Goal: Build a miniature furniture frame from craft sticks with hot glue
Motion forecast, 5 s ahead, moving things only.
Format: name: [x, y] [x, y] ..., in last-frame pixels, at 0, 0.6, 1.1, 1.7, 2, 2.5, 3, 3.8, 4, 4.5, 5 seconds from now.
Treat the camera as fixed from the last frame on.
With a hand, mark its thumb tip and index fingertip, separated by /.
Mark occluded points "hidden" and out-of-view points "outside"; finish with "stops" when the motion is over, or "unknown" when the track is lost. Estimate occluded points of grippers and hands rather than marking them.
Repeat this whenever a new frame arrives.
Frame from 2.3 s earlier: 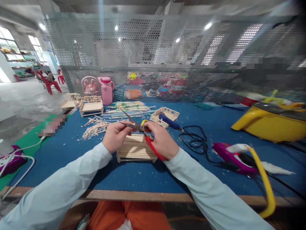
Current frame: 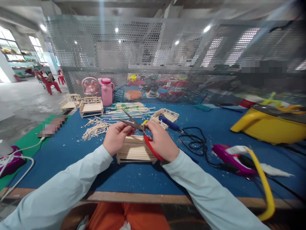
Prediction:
scissors with red and yellow handles: [144, 132] [145, 134] [153, 130] [161, 122] [159, 123] [152, 127] [147, 128] [143, 130] [143, 130] [143, 131] [144, 128]
small bunch of short craft sticks: [132, 128] [132, 131] [129, 123] [109, 125] [109, 121] [129, 128] [132, 126] [130, 132] [130, 131] [129, 131] [129, 128]
left hand: [134, 126]/[135, 127] [134, 129]/[136, 130] [134, 122]/[131, 124] [110, 130]/[110, 129] [114, 122]/[110, 125] [129, 124]/[131, 127] [141, 127]/[137, 128] [133, 125]/[130, 129] [133, 124]/[129, 129] [135, 126]/[129, 130] [137, 126]/[131, 129]
right hand: [143, 135]/[142, 131] [145, 137]/[145, 137] [153, 133]/[150, 132] [157, 124]/[161, 132] [154, 124]/[159, 133] [141, 131]/[145, 132] [133, 136]/[139, 132] stops

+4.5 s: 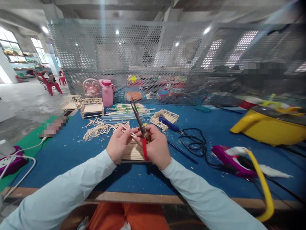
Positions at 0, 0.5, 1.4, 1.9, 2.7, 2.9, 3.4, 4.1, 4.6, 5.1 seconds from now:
scissors with red and yellow handles: [143, 132] [145, 128] [149, 129] [159, 123] [201, 186] [184, 172] [173, 171] stops
blue-handled cutting pliers: [178, 149] [178, 149] [178, 149] [178, 149] [178, 149] [178, 149] [162, 142] [162, 122] hidden hidden
small bunch of short craft sticks: [130, 132] [129, 129] [131, 126] [132, 129] [135, 131] [133, 129] [135, 132] [137, 131] [142, 137] [137, 135]
left hand: [136, 127]/[130, 131] [137, 126]/[132, 130] [138, 128]/[138, 129] [135, 131]/[138, 131] [138, 135]/[139, 131] [138, 135]/[138, 131] [142, 137]/[140, 136] [145, 138]/[145, 141] [148, 146]/[150, 149] [144, 138]/[142, 139]
right hand: [132, 138]/[139, 132] [132, 138]/[139, 134] [134, 136]/[142, 132] [145, 126]/[147, 127] [192, 178]/[211, 193] [181, 166]/[193, 176] [165, 138]/[167, 141] [174, 124]/[174, 129] [154, 154]/[144, 135] [177, 148]/[165, 120]

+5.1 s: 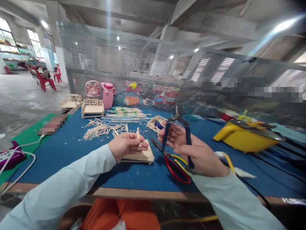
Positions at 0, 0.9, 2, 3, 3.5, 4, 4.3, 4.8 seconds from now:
blue-handled cutting pliers: [177, 131] [157, 144] [153, 145] [156, 141] [153, 133] [146, 130] [141, 129] [141, 129]
left hand: [145, 140]/[143, 141] [148, 148]/[147, 143] [147, 147]/[146, 144] [146, 143]/[146, 144] [144, 140]/[142, 135] [137, 135]/[136, 132] [139, 135]/[137, 131] [141, 135]/[138, 131]
right hand: [173, 149]/[163, 125] [174, 156]/[153, 139] [160, 152]/[150, 147] [162, 145]/[156, 143] [151, 141]/[148, 138] [140, 132]/[142, 130] [141, 130]/[142, 129] [176, 167]/[172, 156]

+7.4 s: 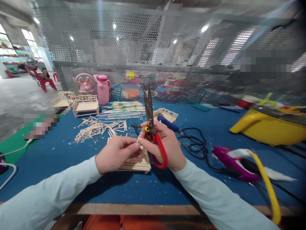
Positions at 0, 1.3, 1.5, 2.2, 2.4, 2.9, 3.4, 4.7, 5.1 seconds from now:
scissors with red and yellow handles: [152, 131] [145, 144] [145, 144] [140, 143] [140, 145] [142, 145] [139, 143] [146, 134] [146, 134]
small bunch of short craft sticks: [139, 141] [129, 141] [129, 140] [128, 140] [128, 141] [128, 140] [128, 140] [123, 134] [128, 135]
left hand: [144, 145]/[144, 154] [127, 140]/[132, 142] [126, 141]/[133, 141] [121, 143]/[132, 145] [121, 143]/[133, 146] [124, 141]/[131, 145] [127, 140]/[132, 143] [126, 130]/[126, 131] [135, 135]/[131, 127]
right hand: [138, 139]/[140, 128] [137, 160]/[137, 139] [137, 162]/[136, 139] [138, 166]/[134, 137] [139, 167]/[135, 138] [136, 156]/[137, 141] [135, 161]/[135, 137] [140, 136]/[143, 129] [137, 137]/[140, 129]

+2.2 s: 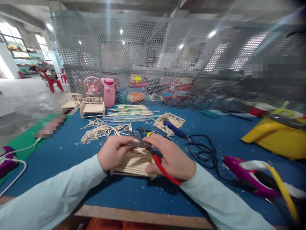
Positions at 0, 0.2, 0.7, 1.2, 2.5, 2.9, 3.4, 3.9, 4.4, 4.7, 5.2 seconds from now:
scissors with red and yellow handles: [151, 149] [151, 151] [153, 151] [150, 148] [156, 138] [158, 139] [162, 136] [170, 127] [170, 132] stops
small bunch of short craft sticks: [134, 144] [135, 145] [134, 144] [135, 144] [130, 138] [135, 139] [144, 146] [146, 140] [143, 139] stops
left hand: [127, 147]/[138, 149] [128, 147]/[139, 150] [130, 146]/[138, 149] [134, 144]/[138, 148] [133, 134]/[132, 135] [143, 140]/[138, 131] [155, 150]/[151, 152] [144, 140]/[147, 138] [145, 144]/[142, 144] [144, 145]/[144, 143] [143, 145]/[143, 145]
right hand: [146, 173]/[141, 142] [147, 173]/[141, 143] [143, 162]/[143, 146] [143, 166]/[142, 141] [147, 141]/[150, 133] [145, 142]/[148, 134] [145, 144]/[150, 132] [151, 132]/[158, 119] [150, 134]/[159, 123] stops

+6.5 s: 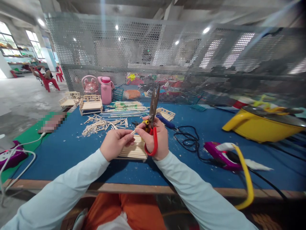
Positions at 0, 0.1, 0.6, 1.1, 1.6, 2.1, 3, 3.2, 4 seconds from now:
scissors with red and yellow handles: [151, 125] [150, 125] [152, 121] [147, 125] [154, 122] [146, 127] [145, 131] [146, 128] [143, 131]
small bunch of short craft sticks: [133, 133] [133, 134] [132, 129] [135, 133] [136, 131] [138, 140] [132, 136] stops
left hand: [136, 134]/[137, 136] [137, 135]/[136, 138] [136, 132]/[134, 135] [139, 137]/[134, 143] [136, 137]/[139, 127] [138, 138]/[143, 139] [140, 141]/[135, 144] [141, 141]/[136, 144] [138, 141]/[136, 145]
right hand: [136, 128]/[143, 120] [136, 128]/[142, 120] [141, 124]/[145, 117] [135, 132]/[140, 121] [142, 126]/[146, 117] [138, 130]/[137, 130] [133, 135]/[136, 123] [135, 133]/[138, 120] [132, 138]/[134, 122]

